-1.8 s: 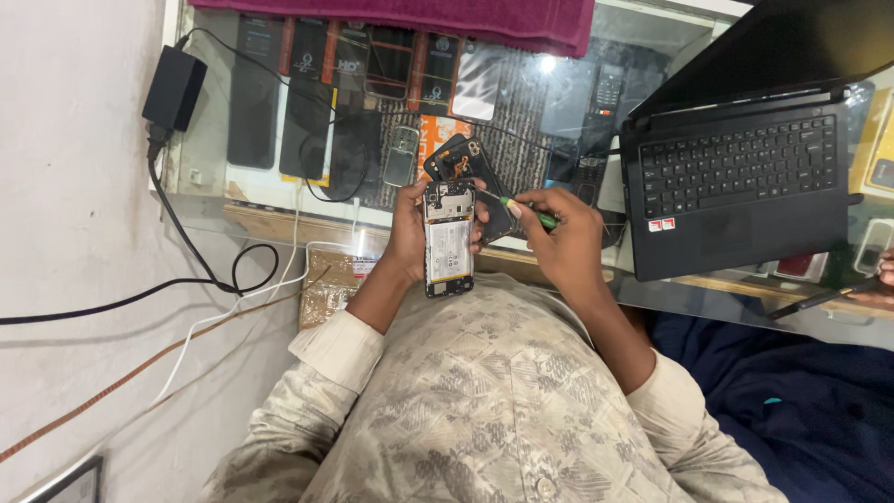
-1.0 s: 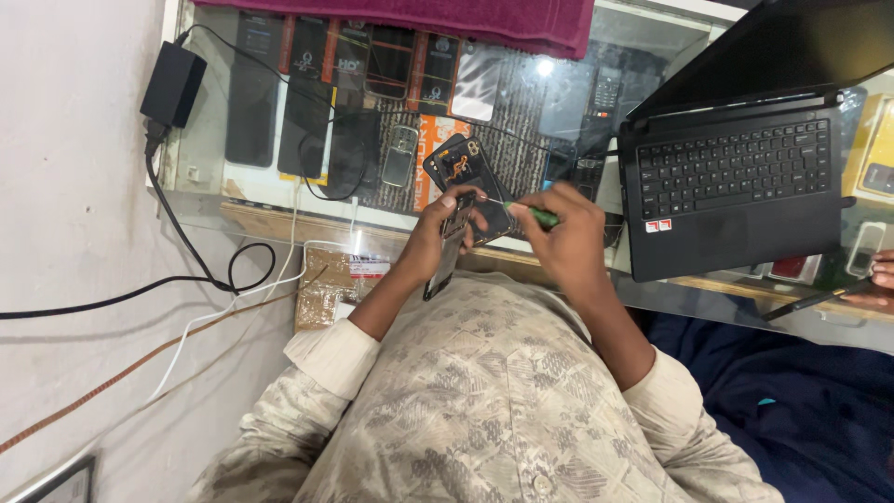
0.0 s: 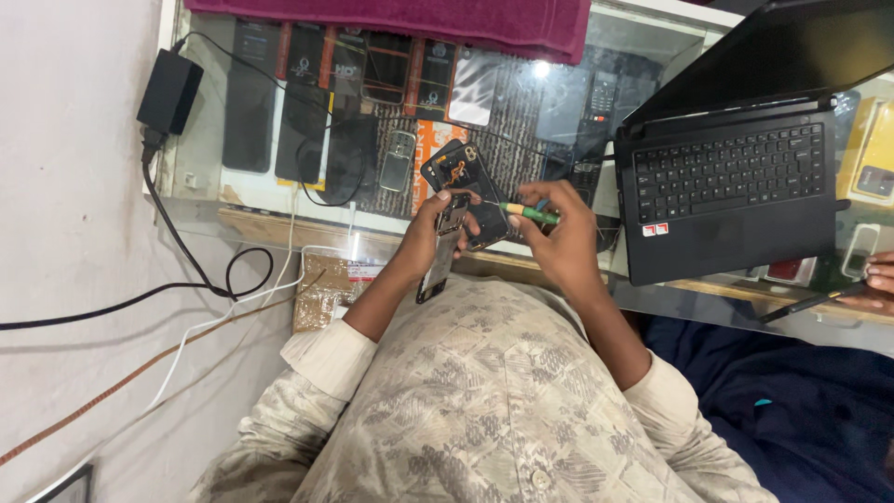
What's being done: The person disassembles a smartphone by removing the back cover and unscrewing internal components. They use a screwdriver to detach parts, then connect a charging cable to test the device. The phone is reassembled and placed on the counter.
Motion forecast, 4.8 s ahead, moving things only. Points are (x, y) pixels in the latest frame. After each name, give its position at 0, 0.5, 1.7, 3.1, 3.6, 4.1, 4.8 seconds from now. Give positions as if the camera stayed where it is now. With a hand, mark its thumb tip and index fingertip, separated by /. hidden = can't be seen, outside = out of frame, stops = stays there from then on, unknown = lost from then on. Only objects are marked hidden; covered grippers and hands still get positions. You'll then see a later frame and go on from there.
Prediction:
opened smartphone with exposed battery: (441, 249) (437, 252) (438, 238) (442, 242) (451, 246) (453, 230) (433, 246)
green-handled screwdriver: (520, 211) (512, 215) (516, 209) (522, 214) (513, 196) (497, 192) (480, 190)
left hand: (446, 188)/(479, 199) (439, 189)/(475, 205) (444, 176)/(477, 193) (436, 173)/(484, 192) (471, 200)/(484, 185) (463, 202)/(479, 195) (444, 187)/(472, 190)
right hand: (515, 211)/(520, 193) (511, 216)/(517, 191) (509, 214)/(513, 203) (524, 204)/(514, 209) (484, 195)/(483, 195) (472, 194)/(474, 193) (464, 201)/(471, 200)

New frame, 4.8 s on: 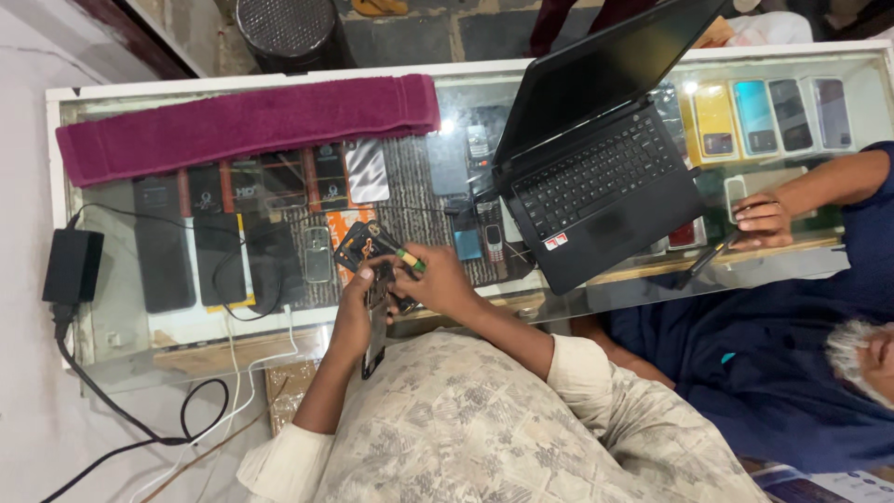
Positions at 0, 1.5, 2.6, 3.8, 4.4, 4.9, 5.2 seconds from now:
opened smartphone with exposed battery: (376, 320) (383, 316) (387, 311) (394, 317) (397, 312) stops
green-handled screwdriver: (402, 256) (422, 276) (424, 270) (434, 269) (439, 262) (442, 254) (442, 251)
left hand: (367, 264)/(396, 258) (373, 277)/(384, 247) (392, 273)/(393, 249) (393, 276)/(399, 255) (399, 269)/(404, 251) (398, 265)/(403, 246) (396, 262)/(401, 245)
right hand: (391, 270)/(397, 267) (416, 280)/(417, 267) (420, 276)/(426, 262) (430, 278)/(431, 240) (430, 267)/(431, 251) (438, 261)/(441, 243) (440, 261)/(442, 244)

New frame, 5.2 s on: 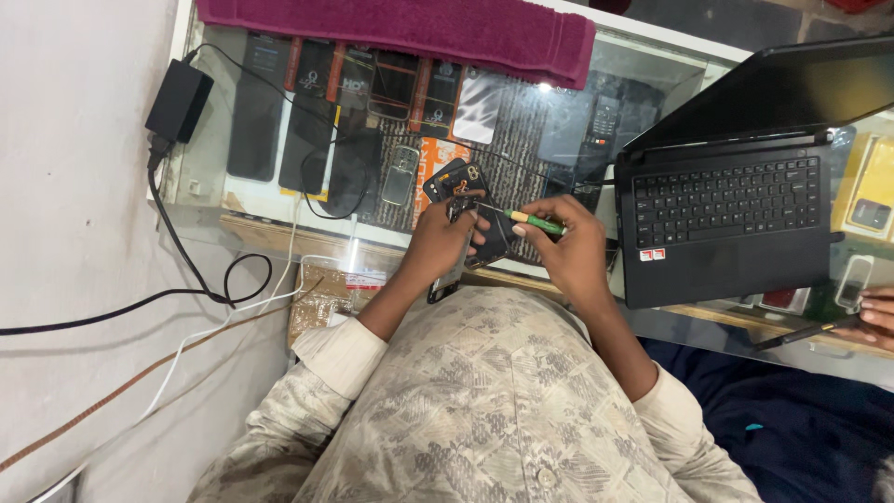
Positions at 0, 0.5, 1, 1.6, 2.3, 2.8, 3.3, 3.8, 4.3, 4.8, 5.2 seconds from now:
green-handled screwdriver: (525, 218) (525, 238) (523, 234) (506, 233) (508, 232) (507, 228) (496, 225) (506, 226) (507, 215) stops
left hand: (472, 211)/(480, 195) (455, 201)/(482, 193) (460, 224)/(491, 198) (464, 230)/(490, 204) (475, 220)/(487, 210) (473, 215)/(487, 205) (465, 215)/(480, 205) (470, 211)/(484, 203) (468, 205)/(480, 199) stops
right hand: (519, 228)/(528, 211) (519, 243)/(526, 234) (516, 233)/(524, 224) (496, 231)/(502, 224) (503, 239)/(513, 222) (500, 228)/(511, 207) (494, 230)/(502, 216) (503, 224)/(501, 217) (504, 216)/(499, 211) (504, 210)/(498, 201) (503, 225)/(508, 191)

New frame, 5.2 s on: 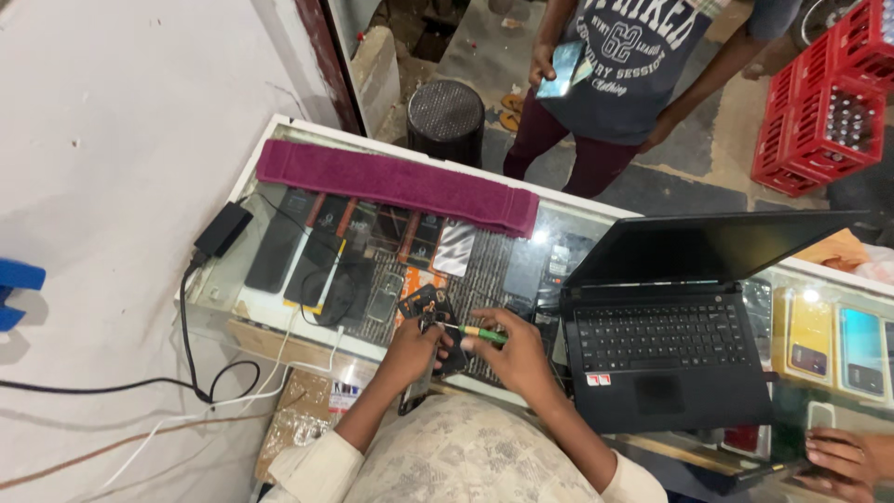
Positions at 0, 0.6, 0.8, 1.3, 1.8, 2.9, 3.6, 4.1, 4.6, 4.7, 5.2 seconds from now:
left hand: (443, 324)/(453, 323) (445, 327)/(454, 323) (444, 328)/(451, 321) (448, 332)/(454, 343) (443, 339)/(450, 327) (433, 319)/(447, 306) (437, 322)/(448, 312) (441, 330)/(450, 319) stops
right hand: (471, 346)/(477, 316) (477, 338)/(474, 327) (482, 341)/(477, 327) (484, 335)/(477, 337) (480, 350)/(485, 335) (462, 334)/(464, 325) (460, 336)/(462, 322) (464, 340)/(475, 331) (472, 341)/(478, 314) (479, 328)/(472, 323) (478, 329)/(474, 325)

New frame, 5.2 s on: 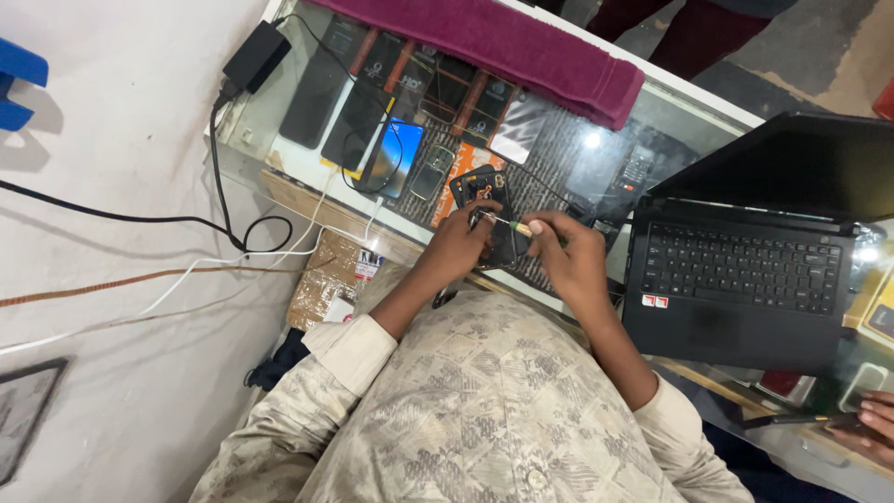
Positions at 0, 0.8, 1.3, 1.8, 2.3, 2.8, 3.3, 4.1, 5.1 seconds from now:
opened smartphone with exposed battery: (460, 253) (458, 256) (459, 258) (457, 259) (458, 241) (450, 237) (457, 231) (474, 220) (474, 224)
left hand: (489, 220)/(499, 211) (488, 216)/(499, 209) (490, 217)/(499, 208) (488, 222)/(495, 213) (477, 231)/(473, 200) (483, 235)/(470, 184) (483, 234)/(470, 188) (485, 227)/(476, 185) (483, 225)/(477, 190)
right hand: (529, 226)/(525, 220) (521, 233)/(522, 223) (522, 231)/(521, 222) (522, 236)/(522, 229) (530, 246)/(530, 241) (511, 230)/(513, 209) (502, 221)/(505, 217) (495, 215)/(497, 213) (496, 216)/(501, 212)

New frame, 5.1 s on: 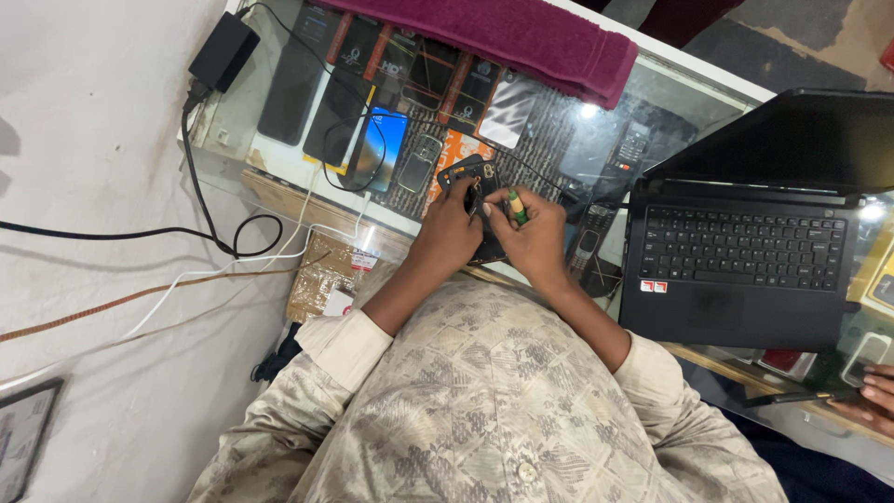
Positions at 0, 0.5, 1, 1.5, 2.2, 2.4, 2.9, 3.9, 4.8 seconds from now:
green-handled screwdriver: (515, 204) (512, 210) (508, 212) (518, 200) (524, 225) (524, 225) (528, 224) (528, 227) (533, 235)
left hand: (476, 214)/(468, 178) (483, 221)/(478, 182) (480, 228)/(482, 188) (492, 203)/(483, 164) (487, 191)/(486, 168) (487, 192)/(486, 171) (486, 196)/(485, 174) (490, 202)/(488, 186) (494, 206)/(492, 195)
right hand: (488, 205)/(493, 201) (490, 207)/(496, 202) (493, 216)/(499, 205) (522, 202)/(504, 191) (522, 230)/(523, 212) (523, 231)/(524, 213) (522, 232)/(526, 213) (523, 234)/(528, 210) (525, 241)/(533, 230)

